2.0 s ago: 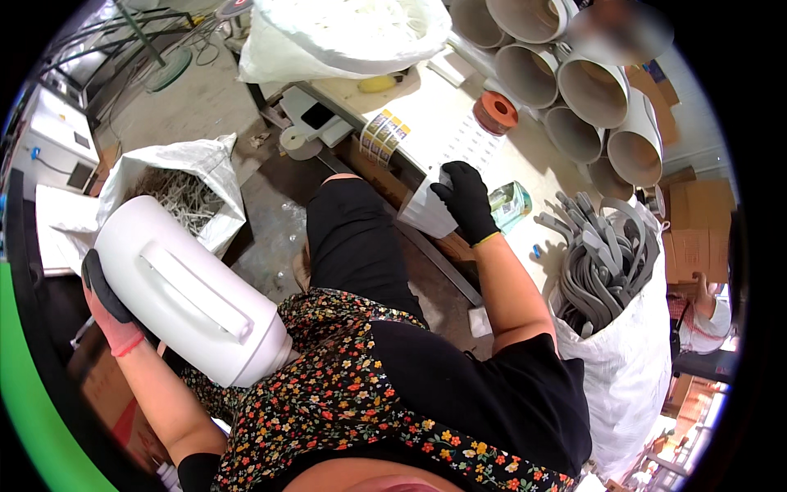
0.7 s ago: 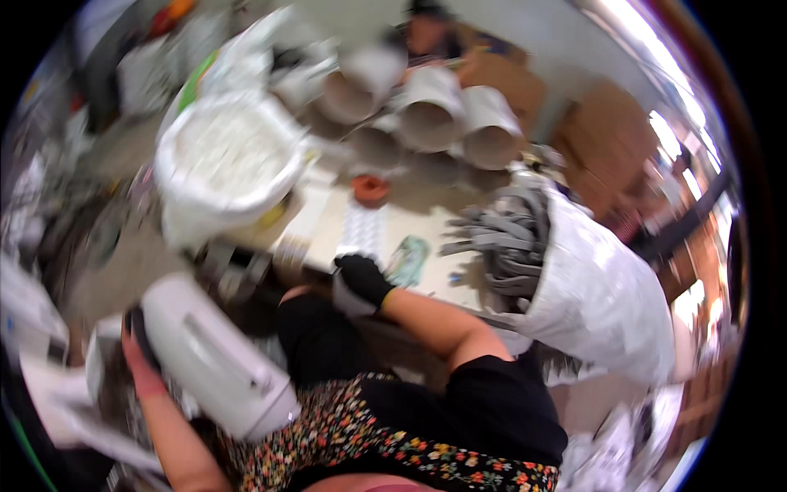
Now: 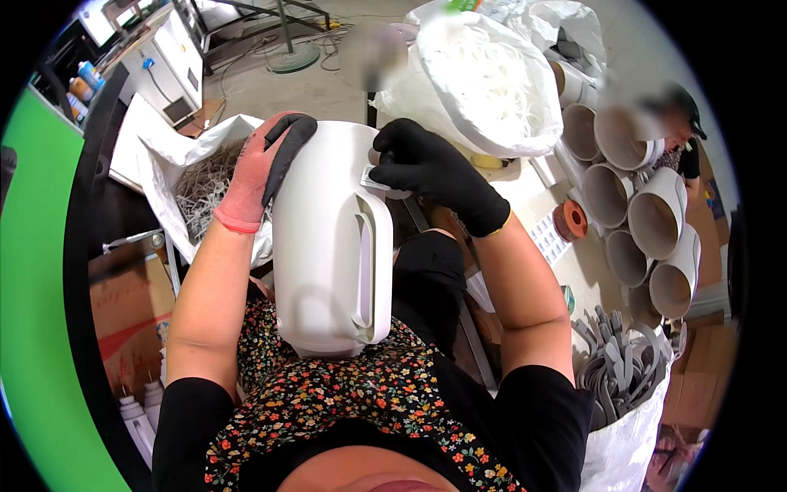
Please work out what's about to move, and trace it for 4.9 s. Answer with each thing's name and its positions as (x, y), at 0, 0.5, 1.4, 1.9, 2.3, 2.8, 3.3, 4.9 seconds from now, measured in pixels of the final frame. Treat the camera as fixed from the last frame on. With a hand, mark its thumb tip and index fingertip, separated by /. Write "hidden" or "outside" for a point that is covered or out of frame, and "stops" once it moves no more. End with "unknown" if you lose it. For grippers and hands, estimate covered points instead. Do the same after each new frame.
white plastic thermos shell: (330, 240) (369, 237) (328, 232) (316, 238) (322, 242) (299, 249) (297, 244) (298, 266)
gold and blue sticker: hidden hidden hidden hidden hidden (475, 184) hidden (310, 237)
left hand: (299, 126)/(311, 121) (368, 110)/(380, 113) (276, 134)/(286, 110) (292, 153)/(303, 141) (293, 151)/(304, 138) (267, 152)/(272, 149) (263, 158)/(275, 138) (279, 165)/(280, 143)
right hand: (378, 176)/(379, 150) (401, 151)/(420, 114) (375, 185)/(336, 190) (437, 195)/(444, 185) (488, 207)/(499, 197) (470, 189)/(480, 182) (456, 187)/(459, 186) (334, 234)/(333, 231)

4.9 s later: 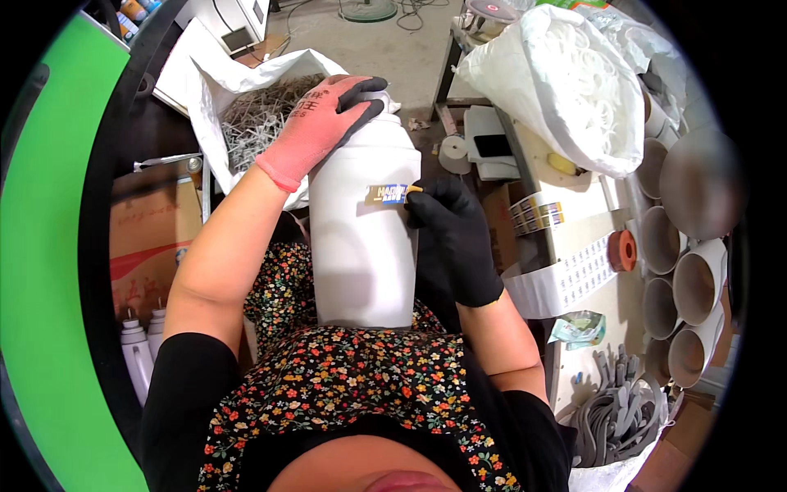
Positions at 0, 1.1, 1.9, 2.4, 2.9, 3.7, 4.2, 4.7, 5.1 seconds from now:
white plastic thermos shell: (364, 221) (365, 192) (383, 195) (397, 189) (384, 187) (361, 283) (431, 266) (435, 273) (333, 229)
grey curved carry handle: hidden hidden (649, 393) (661, 372) hidden (368, 92) (405, 104) (415, 94) (363, 92)
left hand: (371, 107)/(376, 84) (262, 40)/(258, 3) (352, 167)/(348, 101) (392, 164)/(382, 101) (339, 188)/(329, 116) (347, 343)/(350, 308) (380, 200)/(389, 179) (370, 195)/(376, 188) (302, 185)/(330, 175)
right hand: (419, 198)/(417, 195) (452, 195)/(463, 169) (644, 410)/(650, 412) (648, 400)/(648, 403) (678, 387)/(676, 388) (414, 208)/(412, 180) (471, 195)/(455, 182) (474, 201)/(458, 187) (485, 228)/(474, 215)

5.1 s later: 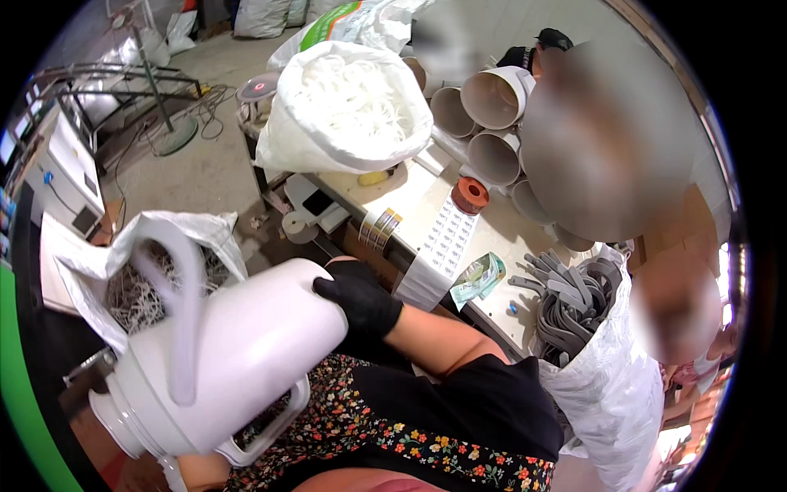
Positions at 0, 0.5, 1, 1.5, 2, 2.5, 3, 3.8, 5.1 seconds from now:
white plastic thermos shell: (221, 357) (423, 30) (447, 50) stops
white plastic thermos shell: hidden hidden hidden hidden outside outside (108, 406) (211, 361) (260, 360)
grey curved carry handle: (172, 246) (450, 12) hidden hidden hidden hidden hidden hidden hidden
thin plastic sprue: hidden hidden hidden hidden (146, 472) (139, 459) (123, 419) (188, 363) hidden
left hand: (180, 336)/(195, 317) (163, 366)/(164, 348) (182, 356)/(177, 349) (201, 437)/(193, 435) outside (178, 479)/(166, 477) (169, 406)/(88, 360) (225, 375)/(184, 342) (305, 378)/(273, 313)
right hand: (314, 284)/(305, 278) (462, 42)/(444, 34) (320, 178)/(306, 168) (285, 361)/(266, 355) (256, 350)/(254, 354) (298, 340)/(290, 338) (183, 413)/(132, 402) (262, 370)/(238, 350) (308, 369)/(290, 362)

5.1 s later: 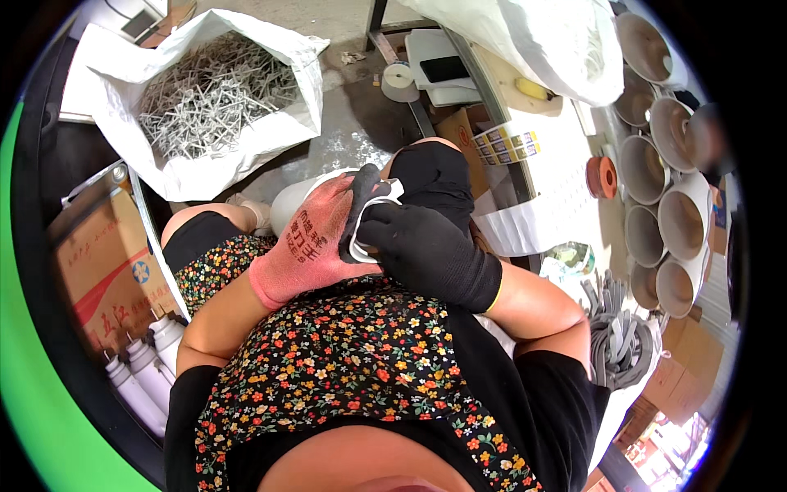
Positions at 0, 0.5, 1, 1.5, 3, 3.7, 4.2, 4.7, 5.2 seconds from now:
white plastic thermos shell: (322, 215) (337, 224) (327, 222) (247, 166) (261, 169) (355, 158) (339, 151) (324, 141) (318, 141)
gold and blue sticker: hidden hidden hidden (530, 137) (434, 56) (558, 60) (410, 122) (400, 115) (394, 118)
left hand: (384, 270)/(386, 180) (379, 306)/(407, 251) (258, 153)/(247, 142) (157, 88)/(173, 84) (153, 55)/(169, 47) (290, 246)/(304, 213) (320, 252)/(323, 224) (307, 245)/(320, 227) (302, 249)/(315, 237)
right hand: (386, 257)/(372, 241) (396, 297)/(393, 290) (415, 304)/(399, 296) (528, 139)/(535, 139) (465, 73)/(455, 57) (528, 82)/(535, 74) (429, 135)/(423, 135) (420, 129)/(416, 128) (408, 125)/(407, 125)

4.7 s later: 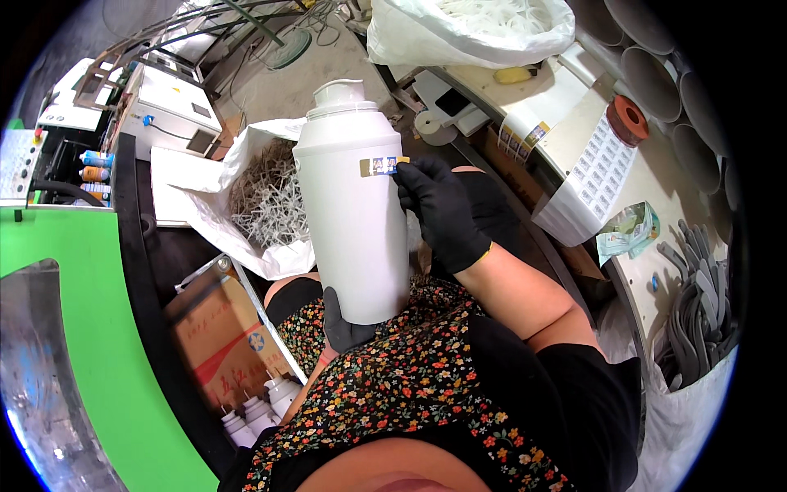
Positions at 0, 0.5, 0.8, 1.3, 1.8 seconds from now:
white plastic thermos shell: (353, 207) (346, 208) (367, 201) (274, 238) (371, 214)
left hand: (366, 290)/(369, 273) (362, 294)/(364, 281) (336, 293)/(366, 278) (180, 294)/(173, 278) (275, 149)/(278, 141)
right hand: (402, 170)/(403, 169) (398, 170)/(405, 169) (385, 164)/(419, 125) (558, 198)/(570, 176) (590, 200)/(593, 195)

